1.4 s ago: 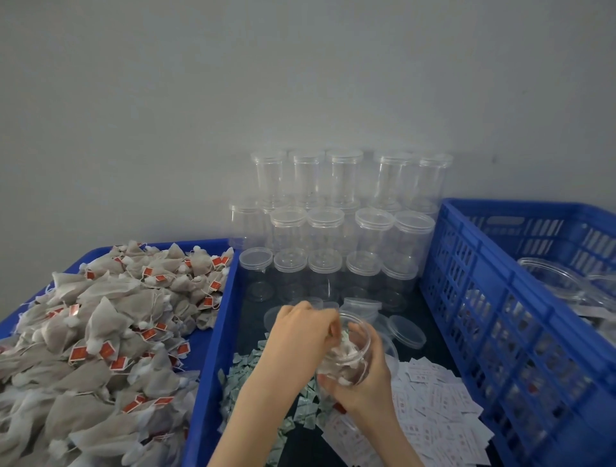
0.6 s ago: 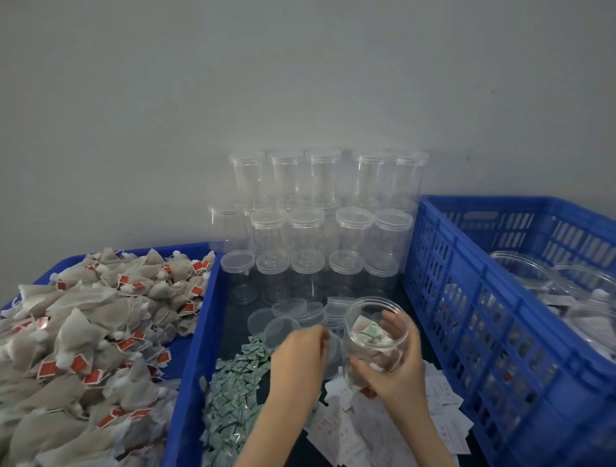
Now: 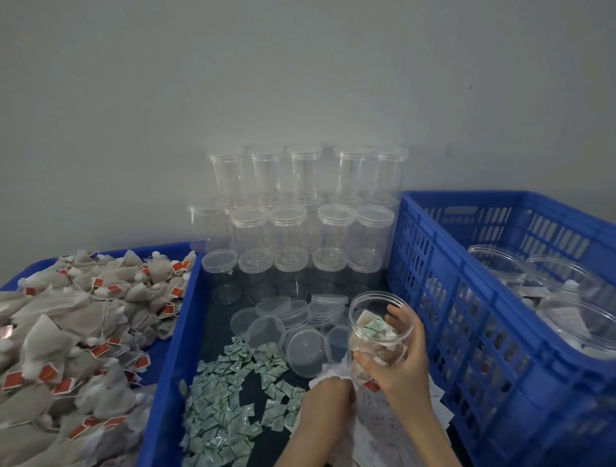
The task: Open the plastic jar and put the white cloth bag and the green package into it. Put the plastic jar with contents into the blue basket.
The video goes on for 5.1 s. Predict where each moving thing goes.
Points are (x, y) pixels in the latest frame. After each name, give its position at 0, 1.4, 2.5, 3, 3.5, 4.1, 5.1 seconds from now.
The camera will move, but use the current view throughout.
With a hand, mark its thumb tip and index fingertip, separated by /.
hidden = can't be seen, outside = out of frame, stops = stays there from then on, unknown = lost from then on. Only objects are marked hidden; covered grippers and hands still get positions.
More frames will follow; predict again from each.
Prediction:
clear plastic jar: (377, 342) (358, 350) (355, 328) (362, 291) (518, 179) outside outside
white paper label: hidden (346, 302) (354, 311) (357, 272) hidden hidden hidden
small green packet: (376, 327) (355, 336) hidden hidden hidden hidden hidden
left hand: (344, 395)/(347, 391) (331, 292)/(329, 296) (370, 345)/(329, 267) (377, 303)/(342, 249) (367, 303)/(355, 262) (394, 344)/(413, 338) (388, 352)/(408, 348)
right hand: (350, 356)/(388, 308) (334, 371)/(363, 316) (329, 347)/(364, 286) (338, 293)/(360, 245) (510, 146)/(523, 121) outside outside

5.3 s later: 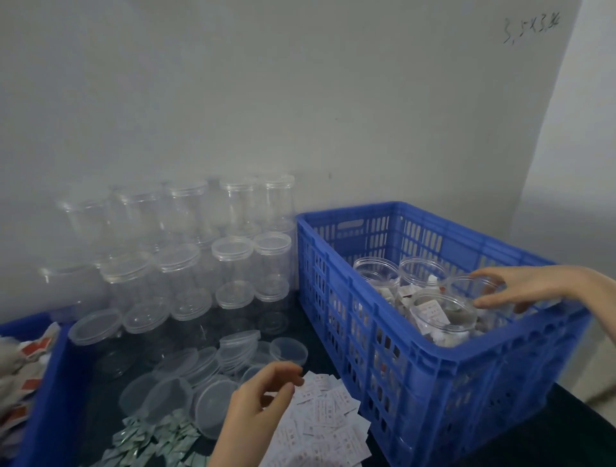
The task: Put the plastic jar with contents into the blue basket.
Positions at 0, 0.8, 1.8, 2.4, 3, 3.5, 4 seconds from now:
clear plastic jar: (471, 300) (398, 326) stops
clear plastic jar: (235, 273) (235, 273) (222, 272) (185, 367) (188, 392) (186, 394) (193, 396)
clear plastic lid: (233, 247) (233, 247) (220, 248) (175, 323) (176, 350) (180, 359) (184, 365)
left hand: (287, 387)/(303, 377) (215, 393)/(228, 381) (192, 349)/(192, 329) (191, 346)/(157, 289) (206, 351)/(189, 316) (194, 389)/(186, 312) (206, 378)/(170, 317)
right hand: (466, 303)/(462, 274) (242, 251)/(251, 228) (206, 277)/(220, 243) (158, 393)/(211, 282) (146, 415)/(173, 351) (150, 423)/(181, 345) (154, 427)/(201, 343)

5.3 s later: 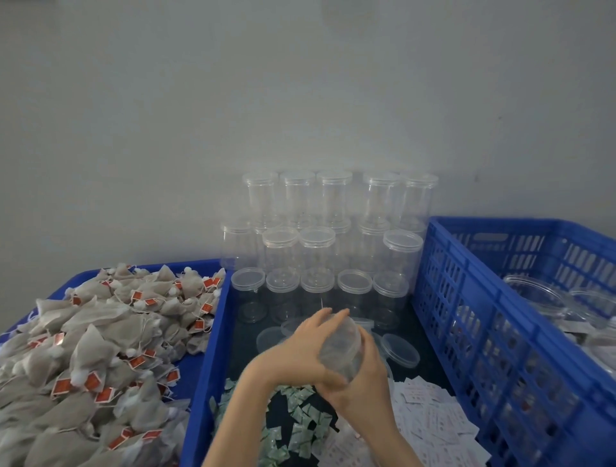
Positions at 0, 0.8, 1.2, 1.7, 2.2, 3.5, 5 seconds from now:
clear plastic jar: (339, 364) (339, 359) (332, 368) (332, 372) hidden hidden (231, 391)
clear plastic lid: (339, 339) (338, 334) (331, 341) (326, 308) hidden (388, 337) (388, 337)
left hand: (349, 380)/(349, 307) (361, 368)/(337, 295) (356, 354)/(328, 297) (351, 310)/(314, 278) unknown
right hand: (311, 382)/(351, 324) (306, 377)/(350, 324) (301, 385)/(341, 332) (304, 391)/(344, 339) unknown

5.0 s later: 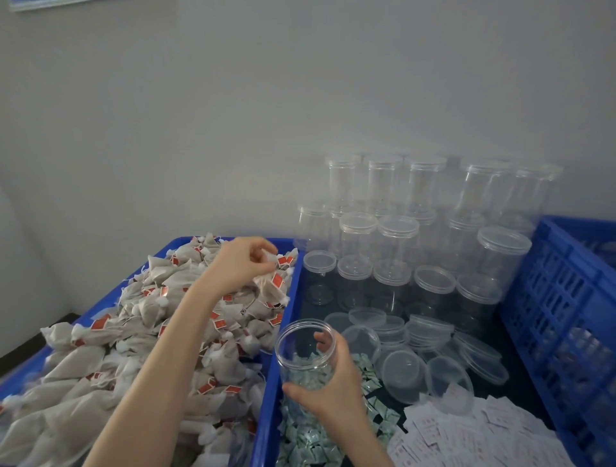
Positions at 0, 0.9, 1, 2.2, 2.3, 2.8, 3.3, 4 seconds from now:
clear plastic jar: (307, 368) (317, 362) (317, 362) (323, 367) (322, 367) (329, 364) (326, 362) (315, 364)
white cloth bag: (267, 260) (311, 382) (311, 381) hidden hidden hidden hidden hidden
white cloth bag: hidden hidden hidden (329, 359) (328, 361) (334, 374) (331, 373) (320, 375)
left hand: (275, 264)/(279, 254) (265, 343)/(268, 326) (266, 353)/(269, 340) (328, 355)/(338, 350) (326, 354)/(336, 351) (267, 314)/(266, 301) (265, 327)/(263, 313) (281, 266)/(290, 263)
right hand: (278, 391)/(314, 331) (289, 384)/(324, 325) (289, 384)/(326, 324) (292, 389)/(327, 325) (291, 389)/(325, 325) (301, 389)/(332, 328) (300, 393)/(332, 327) (288, 390)/(322, 330)

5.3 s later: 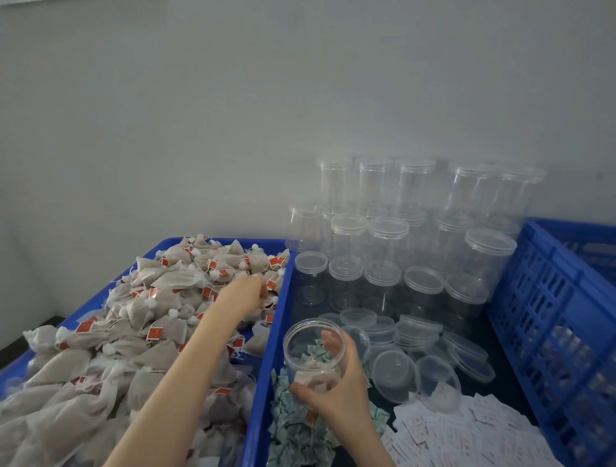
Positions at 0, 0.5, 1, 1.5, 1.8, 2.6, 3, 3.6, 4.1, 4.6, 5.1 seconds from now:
clear plastic jar: (315, 367) (320, 366) (310, 369) (314, 369) (314, 369) (310, 371) (316, 369) (312, 370) (326, 369) (333, 377) (358, 374)
white cloth bag: (258, 341) (265, 301) (272, 264) (320, 358) (315, 364) (312, 368) (318, 365) (314, 367) hidden hidden hidden
white cloth bag: hidden hidden hidden hidden hidden hidden hidden (288, 265) (331, 353) (335, 372) (359, 364)
left hand: (261, 301)/(264, 297) (274, 333)/(270, 342) (269, 266)/(269, 268) (315, 350)/(332, 351) (311, 348)/(320, 365) (251, 313)/(252, 285) (253, 322)/(248, 315) (290, 262)/(292, 252) (322, 335)/(339, 329) (333, 352)/(334, 355) (340, 314)/(352, 309)
right hand: (285, 398)/(318, 332) (289, 394)/(326, 327) (282, 397)/(315, 333) (283, 393)/(313, 328) (283, 393)/(314, 331) (284, 398)/(313, 336) (291, 395)/(319, 336) (286, 397)/(317, 336) (298, 390)/(330, 331) (301, 397)/(333, 337) (329, 396)/(362, 339)

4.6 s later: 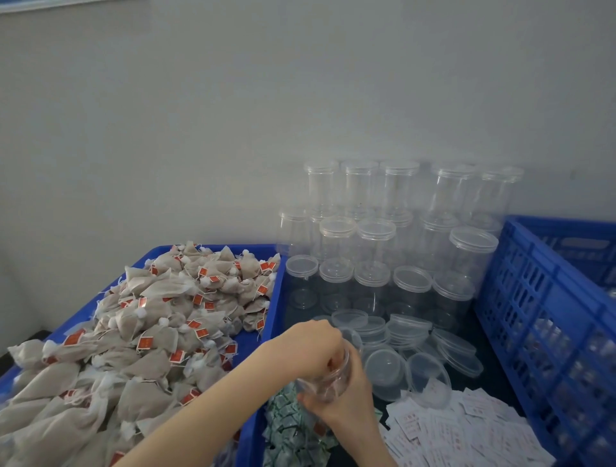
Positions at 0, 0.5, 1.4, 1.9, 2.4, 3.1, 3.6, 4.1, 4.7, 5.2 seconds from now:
clear plastic jar: (324, 378) (350, 374) (376, 370) (385, 370) (427, 383) (483, 394) (487, 398) (473, 396) (471, 395) (476, 385)
white paper label: hidden hidden hidden hidden hidden hidden (432, 384) (465, 347) (463, 384) (469, 370)
small green packet: hidden hidden hidden (378, 307) (422, 365) (481, 376) (480, 380) (469, 379) hidden hidden
white cloth bag: (327, 374) (350, 364) (375, 360) (383, 360) (429, 380) hidden hidden hidden hidden hidden
left hand: (325, 353)/(326, 356) (330, 316)/(342, 311) (310, 367)/(312, 360) (376, 312)/(374, 309) (384, 310)/(391, 311) (421, 415)/(424, 413) (422, 380)/(417, 387) (446, 346)/(441, 352) (462, 359)/(469, 370) (483, 391)/(463, 317)
right hand: (294, 399)/(324, 338) (321, 397)/(353, 339) (348, 390)/(381, 337) (354, 386)/(388, 337) (397, 398)/(430, 349) (449, 404)/(489, 359) (452, 407)/(495, 365) (442, 404)/(481, 364) (433, 402)/(473, 357) (439, 396)/(482, 344)

